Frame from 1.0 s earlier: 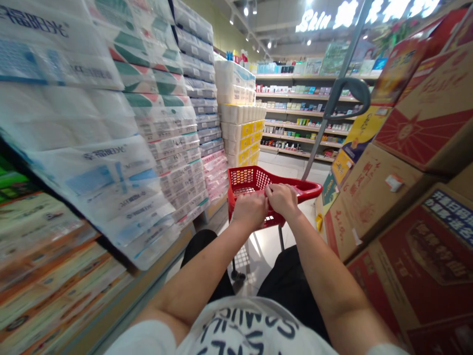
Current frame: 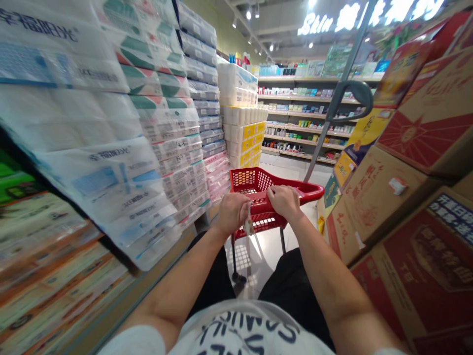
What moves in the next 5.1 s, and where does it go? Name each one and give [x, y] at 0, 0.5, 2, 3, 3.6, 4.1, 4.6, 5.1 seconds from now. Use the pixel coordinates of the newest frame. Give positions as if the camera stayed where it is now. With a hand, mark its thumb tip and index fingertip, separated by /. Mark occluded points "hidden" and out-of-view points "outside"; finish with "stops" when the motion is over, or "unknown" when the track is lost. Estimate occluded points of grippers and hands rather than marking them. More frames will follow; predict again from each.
red shopping cart: [259, 196] [258, 196] [258, 196] [259, 195] [253, 193] [249, 192] stops
crumpled whitish cleaning cloth: [248, 223] [261, 213] [266, 223] [268, 213] [280, 196] [272, 217] [267, 216] [267, 218]
left hand: [248, 203]/[250, 205] [261, 203]/[256, 204] [266, 203]/[262, 205] [246, 198]/[250, 202] [230, 197]/[235, 207] [249, 198]/[246, 203] [245, 195]/[241, 202] [244, 197]/[241, 202]
right hand: [269, 187]/[269, 196] [271, 187]/[271, 196] [268, 189]/[269, 197] [264, 200]/[259, 197] [278, 191]/[273, 182] [255, 188]/[253, 184] [253, 186]/[255, 192] [252, 191]/[250, 191]

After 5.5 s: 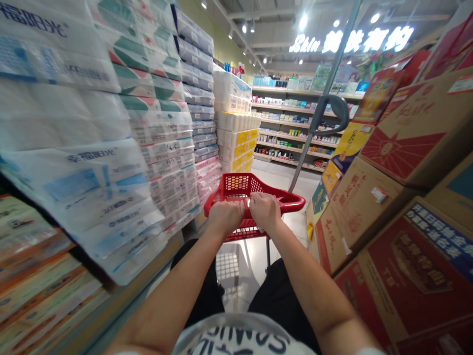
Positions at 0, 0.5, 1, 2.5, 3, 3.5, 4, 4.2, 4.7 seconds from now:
red shopping cart: [243, 201] [245, 202] [250, 204] [262, 203] [266, 205] [272, 207] [275, 205] stops
crumpled whitish cleaning cloth: [261, 228] [263, 226] [267, 233] [288, 235] [288, 230] [296, 237] [303, 239] [295, 231] [297, 234]
left hand: [241, 206]/[236, 212] [241, 204]/[236, 211] [242, 207]/[236, 214] [253, 205]/[246, 211] [255, 208]/[249, 213] [261, 208]/[254, 213] [267, 206]/[259, 212] stops
right hand: [252, 197]/[252, 201] [250, 200]/[250, 203] [251, 204]/[252, 208] [281, 201]/[278, 204] [290, 208]/[289, 201] [296, 205]/[293, 204] [297, 205]/[296, 207] [295, 205]/[293, 200] [292, 200]/[287, 198]

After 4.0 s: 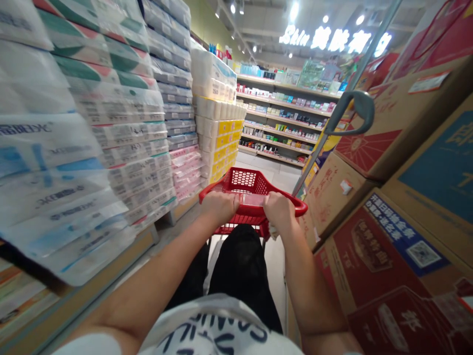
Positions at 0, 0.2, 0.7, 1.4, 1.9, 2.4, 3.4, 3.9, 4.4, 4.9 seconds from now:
red shopping cart: [248, 197] [247, 196] [246, 195] [242, 195] [241, 196] [240, 196] stops
crumpled whitish cleaning cloth: [273, 230] [266, 222] [267, 225] hidden hidden [255, 231] [254, 231] [256, 232] [255, 230] hidden
right hand: [269, 196]/[269, 199] [267, 197]/[266, 192] [264, 192]/[261, 190] [252, 200]/[249, 193] [250, 195]/[247, 194] [239, 196]/[235, 195] [244, 194]/[242, 196] [249, 194]/[246, 196] [252, 195]/[249, 194] [254, 198]/[251, 192]

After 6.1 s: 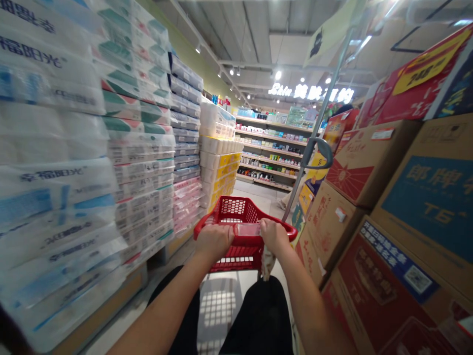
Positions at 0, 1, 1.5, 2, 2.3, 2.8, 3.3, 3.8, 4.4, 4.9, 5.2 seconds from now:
red shopping cart: [238, 228] [238, 228] [236, 229] [233, 230] [231, 233] [235, 242] [237, 237] [240, 236] stops
crumpled whitish cleaning cloth: [268, 261] [259, 265] [256, 268] [253, 270] [251, 272] hidden hidden hidden [255, 272] stops
right hand: [262, 223]/[260, 228] [256, 227]/[254, 222] [249, 231]/[247, 225] [242, 233]/[240, 227] [239, 231]/[238, 231] [232, 239]/[229, 233] [237, 237]/[233, 234] [241, 239]/[236, 232] [244, 230]/[242, 234] [246, 229]/[246, 236] [247, 235]/[245, 231]

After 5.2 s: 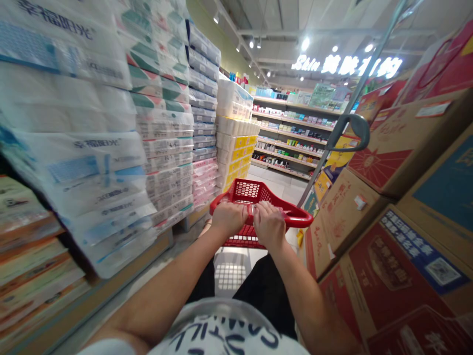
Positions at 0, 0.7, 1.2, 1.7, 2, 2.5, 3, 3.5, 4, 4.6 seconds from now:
crumpled whitish cleaning cloth: [266, 240] [263, 236] [265, 236] [266, 235] [267, 235] [268, 235] [273, 236] [275, 227] [274, 226] [270, 220]
right hand: [258, 208]/[256, 205] [265, 206]/[262, 205] [266, 209]/[263, 204] [269, 208]/[266, 204] [271, 207]/[267, 205] [274, 208]/[270, 206] [277, 201]/[277, 207] [263, 198]/[265, 197] [266, 200]/[267, 203] [271, 206]/[267, 202]

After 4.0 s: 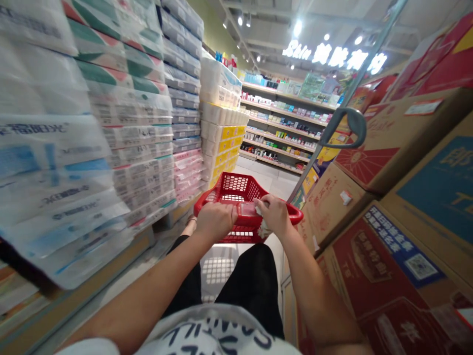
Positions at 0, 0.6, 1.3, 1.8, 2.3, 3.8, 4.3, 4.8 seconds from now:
right hand: [256, 199]/[257, 202] [261, 207]/[257, 202] [257, 200]/[256, 196] [254, 200]/[251, 201] [255, 204]/[252, 201] [249, 206]/[245, 201] [245, 204]/[242, 201] [244, 205]/[240, 200]

